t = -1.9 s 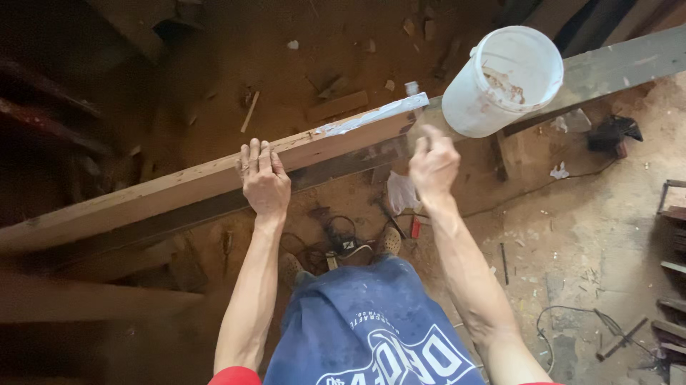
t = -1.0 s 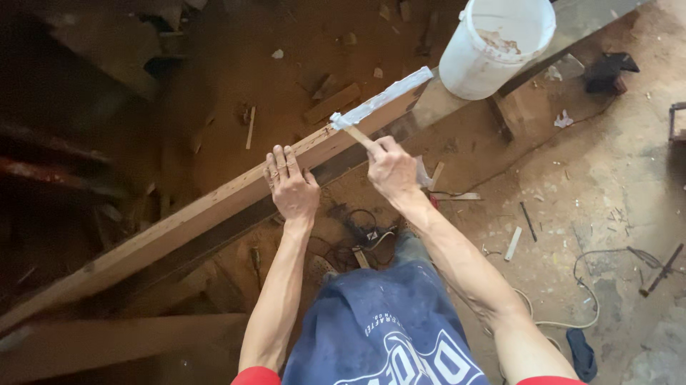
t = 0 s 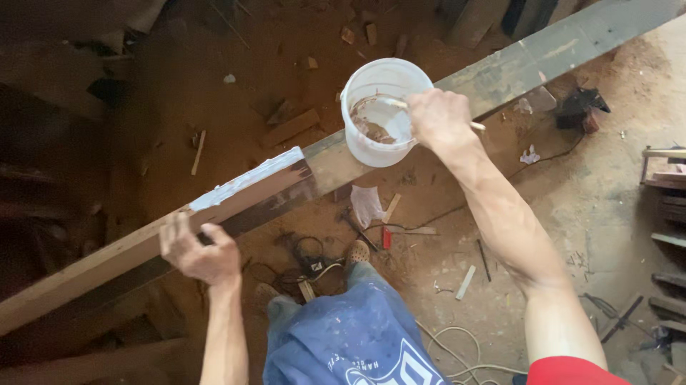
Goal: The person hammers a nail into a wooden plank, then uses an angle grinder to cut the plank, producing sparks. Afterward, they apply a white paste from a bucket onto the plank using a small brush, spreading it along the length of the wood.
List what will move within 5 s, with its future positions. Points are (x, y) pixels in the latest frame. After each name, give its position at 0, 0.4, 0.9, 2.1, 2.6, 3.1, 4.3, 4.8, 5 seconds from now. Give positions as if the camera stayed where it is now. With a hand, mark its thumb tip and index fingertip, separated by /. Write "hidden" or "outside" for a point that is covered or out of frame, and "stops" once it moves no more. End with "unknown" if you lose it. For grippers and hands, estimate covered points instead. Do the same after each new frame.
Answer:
white plastic bucket: (385, 112) (390, 102) (385, 90) (350, 111) stops
wooden paste applicator stick: (423, 110) (395, 99) (408, 97) (186, 259) (191, 219) (200, 213) (210, 206) (170, 214) (158, 222)
left hand: (204, 222)/(182, 210) (385, 133)/(351, 137) (379, 130)/(343, 123) (206, 270)/(208, 260) (118, 255)/(89, 233) (123, 252)/(91, 226) (130, 250)/(93, 226) stops
right hand: (420, 116)/(420, 112) (391, 112)/(389, 108) (400, 118)/(397, 107) (209, 276)/(202, 262) (199, 244)/(196, 231) (211, 233)/(209, 222) (217, 229)/(213, 217) (181, 238)/(179, 225) (173, 238)/(173, 224)

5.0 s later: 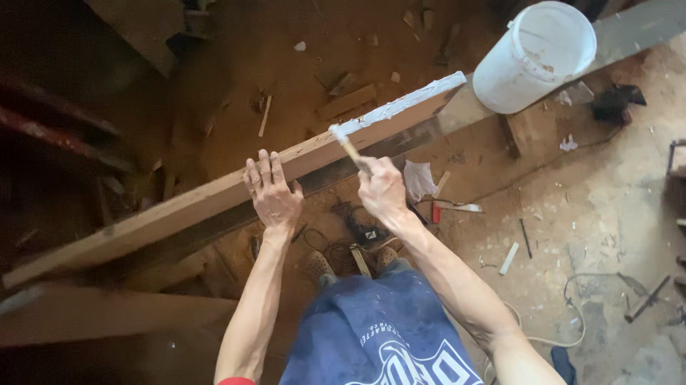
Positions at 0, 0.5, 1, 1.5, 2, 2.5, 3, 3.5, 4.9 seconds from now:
white plastic bucket: (534, 58) (534, 58) (534, 58) (537, 68) (380, 245) (319, 293) (308, 299) (316, 287) (333, 244)
wooden paste applicator stick: (352, 151) (386, 129) (468, 105) (519, 92) (404, 294) (368, 254) (367, 261) (334, 275) (352, 166)
left hand: (295, 183)/(272, 153) (291, 180)/(272, 150) (290, 174)/(273, 152) (333, 179)/(318, 164) (353, 259)/(327, 238) (306, 314)/(287, 290) (300, 323)/(281, 300) (292, 301)/(252, 281) (304, 253)/(272, 215)
right hand: (365, 166)/(363, 154) (392, 146)/(391, 138) (465, 128)/(479, 113) (525, 107)/(530, 100) (416, 278)/(404, 275) (345, 270)/(339, 262) (343, 282)/(343, 275) (352, 271)/(345, 266) (365, 182)/(362, 170)

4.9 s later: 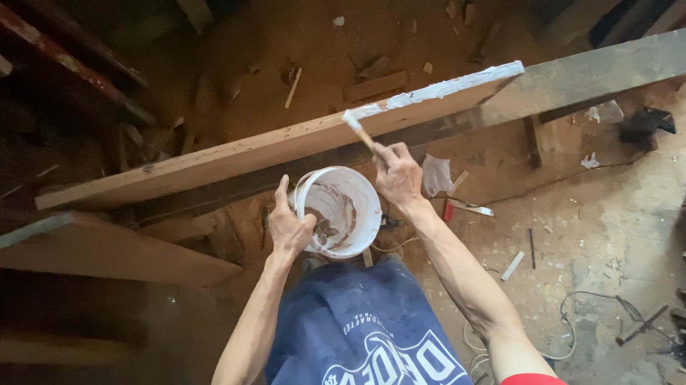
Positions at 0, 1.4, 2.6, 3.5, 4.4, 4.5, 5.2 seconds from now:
white plastic bucket: (337, 212) (303, 211) (310, 214) (309, 227) (296, 241) (294, 246) (290, 245)
wooden paste applicator stick: (367, 139) (351, 142) (429, 132) (359, 148) (340, 228) (341, 231) (334, 210)
left hand: (307, 217)/(281, 176) (274, 199)/(248, 144) (277, 208)/(255, 152) (276, 221)/(249, 167) (270, 231)/(254, 170) (271, 233)/(256, 175) (267, 241)/(233, 186)
right hand: (376, 157)/(376, 145) (358, 162)/(358, 151) (431, 147)/(431, 135) (363, 173)/(364, 161) (313, 231)/(315, 225) (315, 235)/(316, 232) (353, 207)/(347, 198)

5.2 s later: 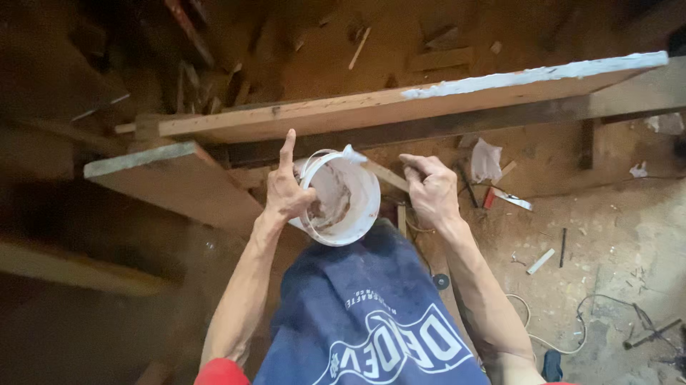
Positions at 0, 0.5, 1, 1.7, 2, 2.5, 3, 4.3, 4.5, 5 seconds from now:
white plastic bucket: (336, 198) (347, 192) (348, 203) (343, 211) (356, 209) (353, 194) (354, 186) (355, 191) (355, 194) (338, 196)
wooden paste applicator stick: (383, 172) (384, 184) (381, 190) (380, 214) (395, 224) (432, 122) (407, 119) (485, 111) (449, 133) (371, 134)
left hand: (308, 191)/(286, 129) (314, 184)/(298, 123) (315, 197)/(305, 141) (312, 206)/(295, 161) (317, 203)/(296, 152) (325, 181)/(304, 120) (328, 172)/(309, 114) (329, 176)/(319, 112) (326, 179)/(312, 116) (312, 184)/(297, 124)
right hand: (403, 172)/(398, 162) (398, 186)/(394, 189) (350, 195)/(349, 187) (352, 229)/(356, 221) (376, 231)/(375, 227) (440, 146)/(441, 132) (414, 143)/(415, 130) (475, 134)/(480, 124) (456, 150)/(458, 138) (379, 157)/(378, 145)

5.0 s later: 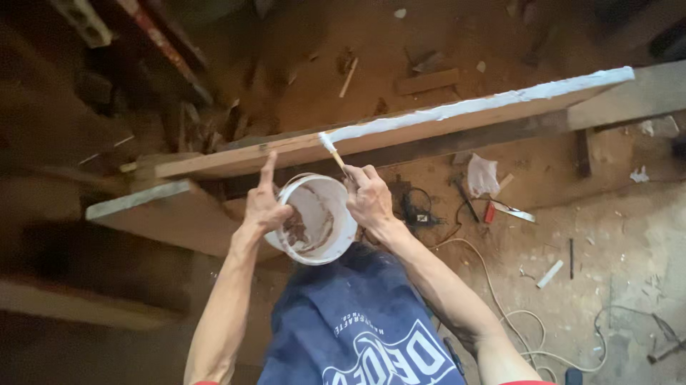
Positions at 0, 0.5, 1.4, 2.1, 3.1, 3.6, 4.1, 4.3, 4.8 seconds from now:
white plastic bucket: (312, 219) (304, 222) (303, 217) (304, 218) (298, 223) (300, 228) (300, 229) (296, 219) (289, 221)
wooden paste applicator stick: (338, 159) (305, 158) (353, 139) (427, 131) (273, 159) (241, 162) (259, 168) (300, 194) (320, 204)
left hand: (286, 209)/(269, 153) (280, 208)/(258, 154) (276, 206)/(255, 152) (271, 209)/(249, 152) (275, 218)/(251, 169) (278, 221)/(255, 176) (277, 220)/(253, 179) (268, 223)/(260, 193) (265, 229)/(259, 201)
right hand: (347, 180)/(345, 169) (319, 172)/(316, 160) (364, 162)/(359, 143) (428, 153)/(431, 142) (289, 176)/(285, 166) (261, 173)/(253, 163) (277, 181)/(273, 172) (324, 207)/(316, 198) (315, 218)/(320, 216)

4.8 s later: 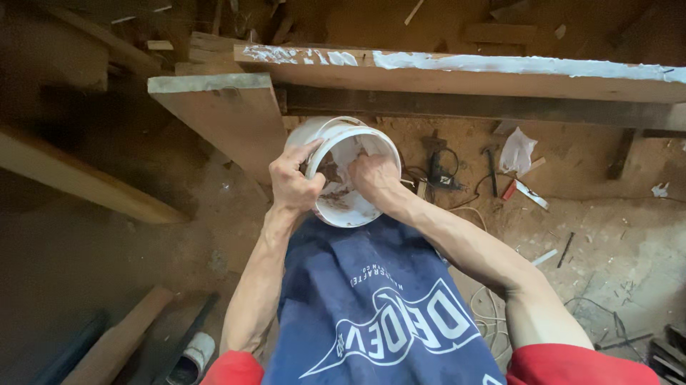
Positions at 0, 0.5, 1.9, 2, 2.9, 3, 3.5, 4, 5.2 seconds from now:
wooden paste applicator stick: (364, 158) (336, 107) (362, 102) (371, 106) (435, 113) (411, 112) (383, 106) (361, 102) (313, 99)
left hand: (316, 173)/(319, 140) (315, 160)/(309, 130) (325, 160)/(320, 125) (324, 159)/(320, 125) (326, 165)/(319, 98) (327, 163)/(320, 95) (326, 160)/(309, 95) (322, 167)/(306, 104) (330, 168)/(311, 115)
right hand: (356, 171)/(360, 171) (363, 137)/(359, 123) (377, 126)/(372, 111) (384, 130)/(382, 116) (432, 146)/(436, 119) (419, 143)/(425, 118) (383, 137)/(387, 118) (362, 134)/(363, 114) (329, 116)/(323, 98)

